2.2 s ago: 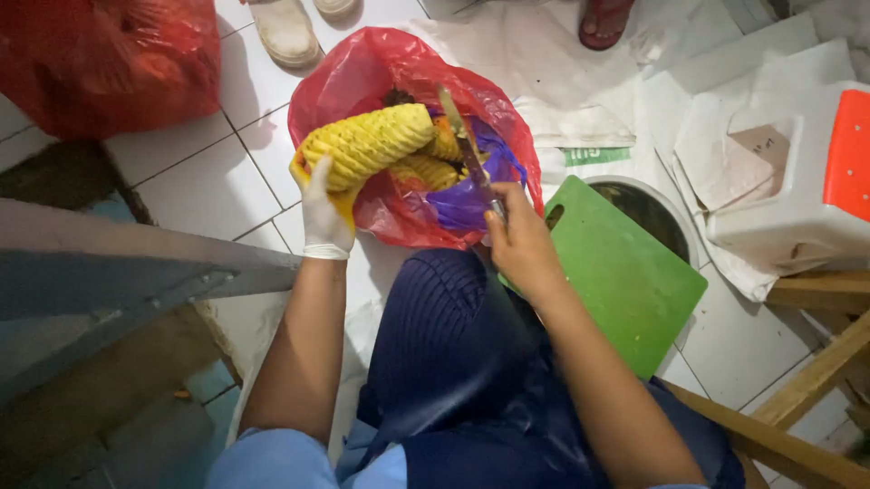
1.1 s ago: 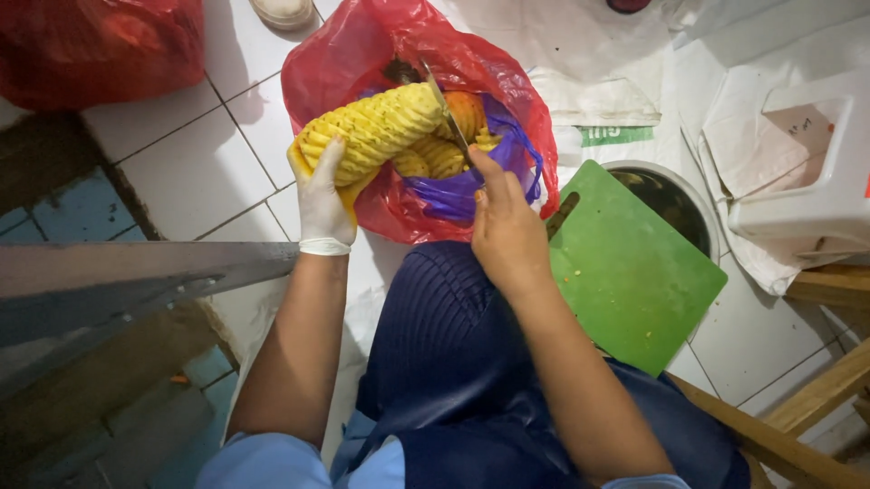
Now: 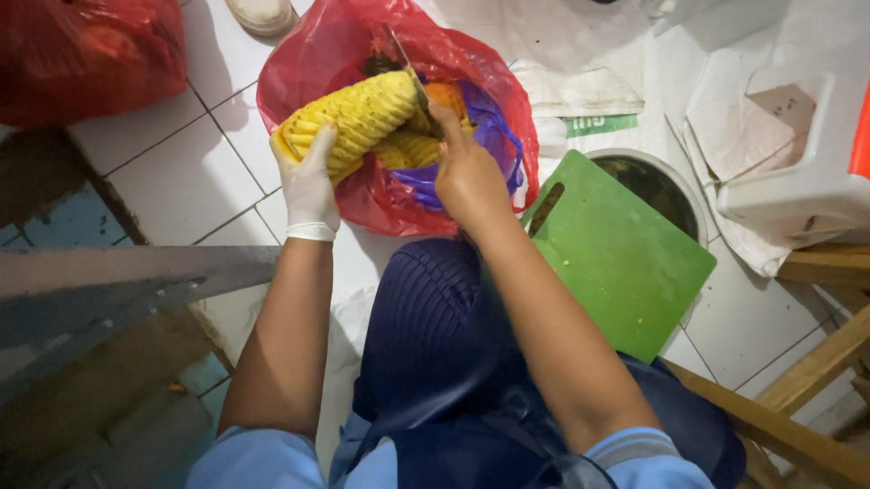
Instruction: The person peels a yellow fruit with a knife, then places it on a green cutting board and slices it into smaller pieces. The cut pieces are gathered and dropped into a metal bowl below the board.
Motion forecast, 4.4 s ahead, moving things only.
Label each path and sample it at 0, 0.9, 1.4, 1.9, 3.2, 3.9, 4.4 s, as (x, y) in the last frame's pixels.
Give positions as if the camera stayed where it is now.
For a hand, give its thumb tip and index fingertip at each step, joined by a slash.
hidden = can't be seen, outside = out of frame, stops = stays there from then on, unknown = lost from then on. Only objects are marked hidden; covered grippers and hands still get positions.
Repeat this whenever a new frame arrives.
peeled yellow pineapple: (348, 121) (357, 126) (349, 120) (296, 126) (383, 143) (382, 144) (385, 150)
dark-handled peeling knife: (417, 88) (429, 106) (454, 119) (438, 92) (465, 181) (420, 148) (397, 124)
left hand: (329, 121)/(295, 115) (345, 120)/(307, 109) (297, 118)/(299, 111) (226, 138)/(280, 94) (395, 188)/(360, 114) (390, 189)/(359, 117) (394, 188)/(356, 123)
right hand: (445, 147)/(432, 107) (449, 154)/(436, 118) (468, 154)/(468, 120) (452, 151)/(455, 132) (478, 212)/(478, 195) (460, 208)/(467, 197) (436, 180)/(445, 162)

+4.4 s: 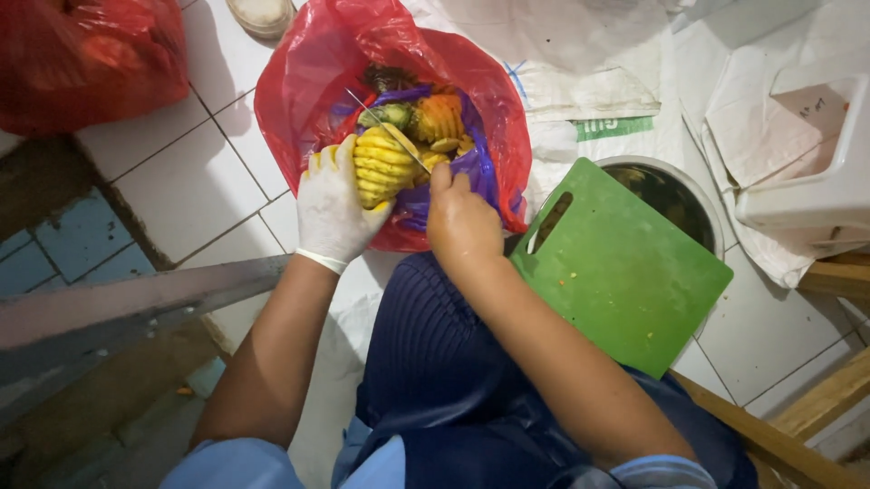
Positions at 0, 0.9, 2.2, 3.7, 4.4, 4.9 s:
peeled yellow pineapple: (383, 164) (385, 156) (399, 119) (400, 110) (389, 118) (411, 173)
dark-handled peeling knife: (396, 137) (411, 139) (438, 131) (437, 113) (468, 141) (532, 210)
left hand: (393, 202)/(353, 139) (394, 196)/(356, 139) (395, 161)/(366, 90) (394, 147)/(367, 88) (392, 163)/(364, 90) (430, 216)/(394, 149)
right hand: (436, 195)/(445, 176) (461, 195)/(461, 181) (457, 200)/(470, 194) (459, 175)/(471, 162) (473, 179)/(485, 175) (552, 258)/(526, 257)

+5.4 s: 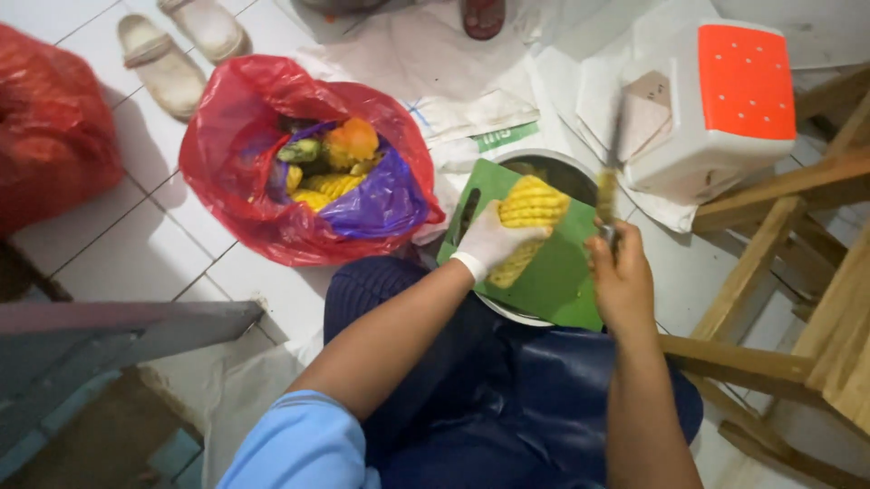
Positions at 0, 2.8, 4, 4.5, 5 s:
peeled yellow pineapple: (527, 224) (526, 272) (539, 314) (559, 337) (555, 294)
green-handled knife: hidden hidden hidden (467, 110) (728, 326)
left hand: (553, 236)/(518, 215) (539, 236)/(531, 196) (521, 329)/(558, 278) (557, 362)/(557, 316) (593, 302)/(566, 272)

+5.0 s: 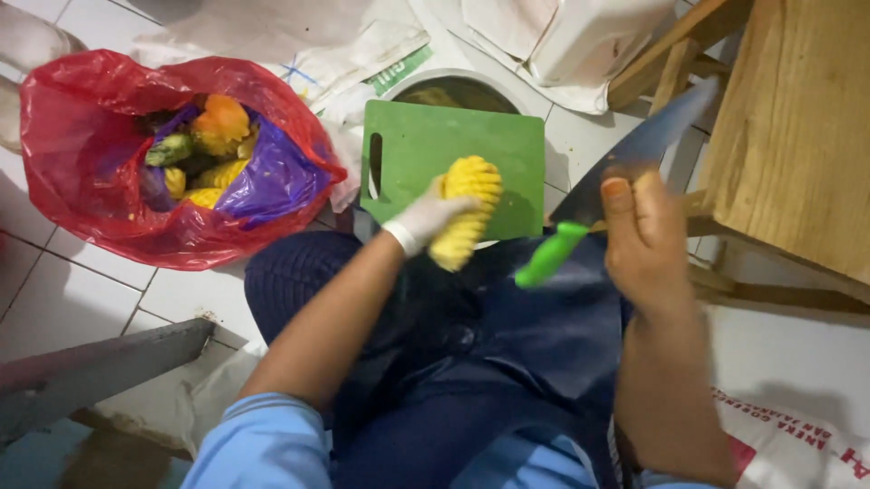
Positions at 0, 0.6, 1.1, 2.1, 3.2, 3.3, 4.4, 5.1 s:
peeled yellow pineapple: (465, 211) (469, 158) (448, 127) (464, 152) (455, 152) (478, 153) (492, 165) (472, 163)
green-handled knife: (612, 183) (492, 230) (498, 196) (470, 157) (468, 173) (473, 170) (530, 166) (486, 162)
pineapple half: hidden hidden hidden hidden (432, 160) (426, 156) (399, 125) (399, 125)
left hand: (504, 206)/(479, 187) (500, 146)/(463, 140) (447, 125)/(415, 109) (452, 196)/(429, 155) (436, 183)/(412, 158) (430, 177)/(407, 155) (512, 184)/(487, 143) (476, 175)/(451, 153)
right hand: (618, 177)/(609, 204) (488, 207)/(489, 191) (495, 203)/(497, 190) (481, 202)/(490, 189) (486, 214)/(498, 204) (487, 212)/(499, 201) (519, 185)/(518, 182) (499, 207)/(505, 198)

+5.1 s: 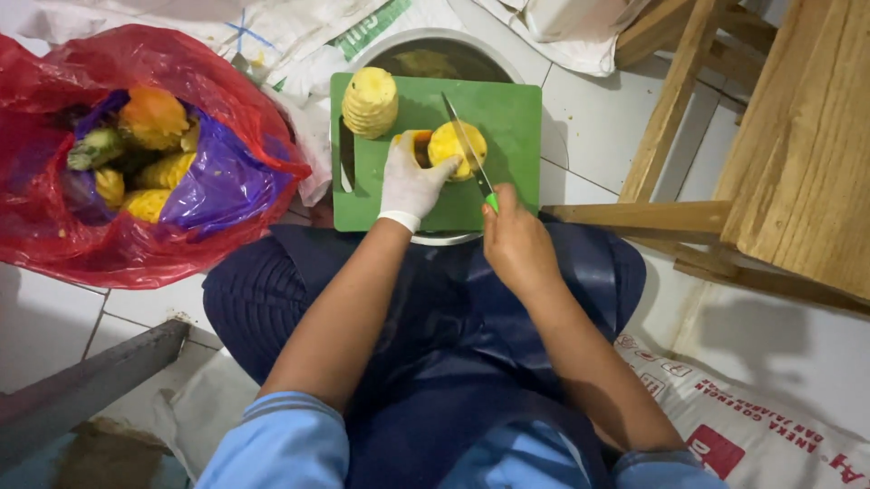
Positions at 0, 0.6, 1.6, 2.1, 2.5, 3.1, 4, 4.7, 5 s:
peeled yellow pineapple: (457, 149) (456, 149) (439, 169) (447, 160) (449, 163) (448, 160) (434, 148) (432, 163) (429, 162)
green-handled knife: (472, 156) (459, 142) (481, 109) (497, 77) (475, 162) (465, 163) (471, 201) (464, 187) (461, 182)
pineapple quarter: hidden hidden (469, 149) (484, 118) stops
left hand: (462, 164)/(433, 137) (459, 161)/(431, 143) (443, 191)/(442, 144) (451, 187)/(429, 153) (460, 185)/(430, 160) (457, 181)/(430, 161) (444, 180)/(418, 116) (439, 188)/(422, 141) (438, 186)/(421, 144)
right hand: (487, 209)/(494, 196) (474, 195)/(481, 187) (473, 168)/(496, 127) (492, 131)/(513, 103) (491, 215)/(498, 200) (482, 214)/(488, 189) (473, 235)/(484, 227) (480, 236)/(489, 219) (483, 233)/(487, 218)

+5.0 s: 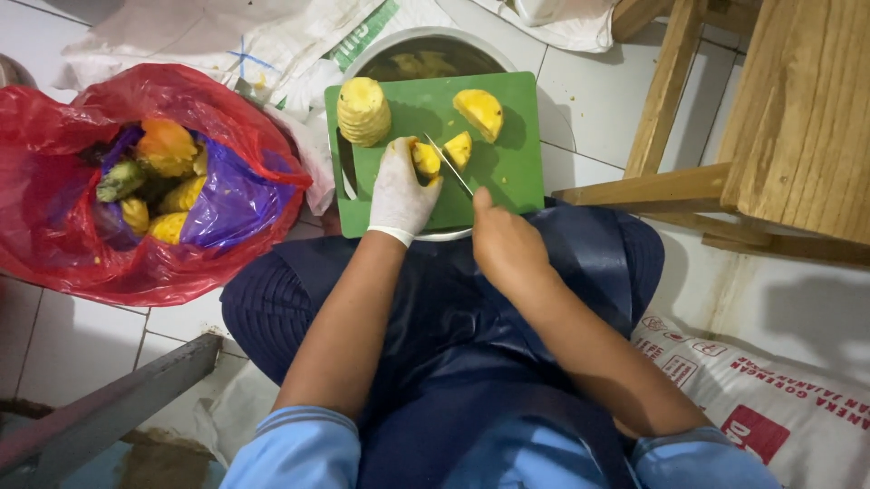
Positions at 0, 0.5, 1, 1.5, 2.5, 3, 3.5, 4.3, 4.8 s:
peeled yellow pineapple: (426, 159) (428, 159) (416, 168) (432, 156) (408, 151) (424, 173) stops
green-handled knife: (455, 174) (451, 170) (445, 172) (507, 200) (520, 199) (491, 198) (469, 183) (449, 181) (445, 174)
left hand: (437, 181)/(415, 142) (435, 180)/(415, 145) (432, 189)/(401, 138) (436, 161)/(428, 155) (462, 197)/(460, 157) (422, 190)/(419, 164) (427, 175)/(408, 161) (434, 175)/(409, 168) (430, 172)/(410, 171)
right hand: (482, 223)/(486, 207) (470, 201)/(469, 197) (464, 209)/(472, 197) (511, 225)/(516, 219) (518, 213)/(518, 217) (494, 221)/(499, 223) (482, 220)/(494, 212) (476, 223)/(476, 205) (480, 218)/(478, 204)

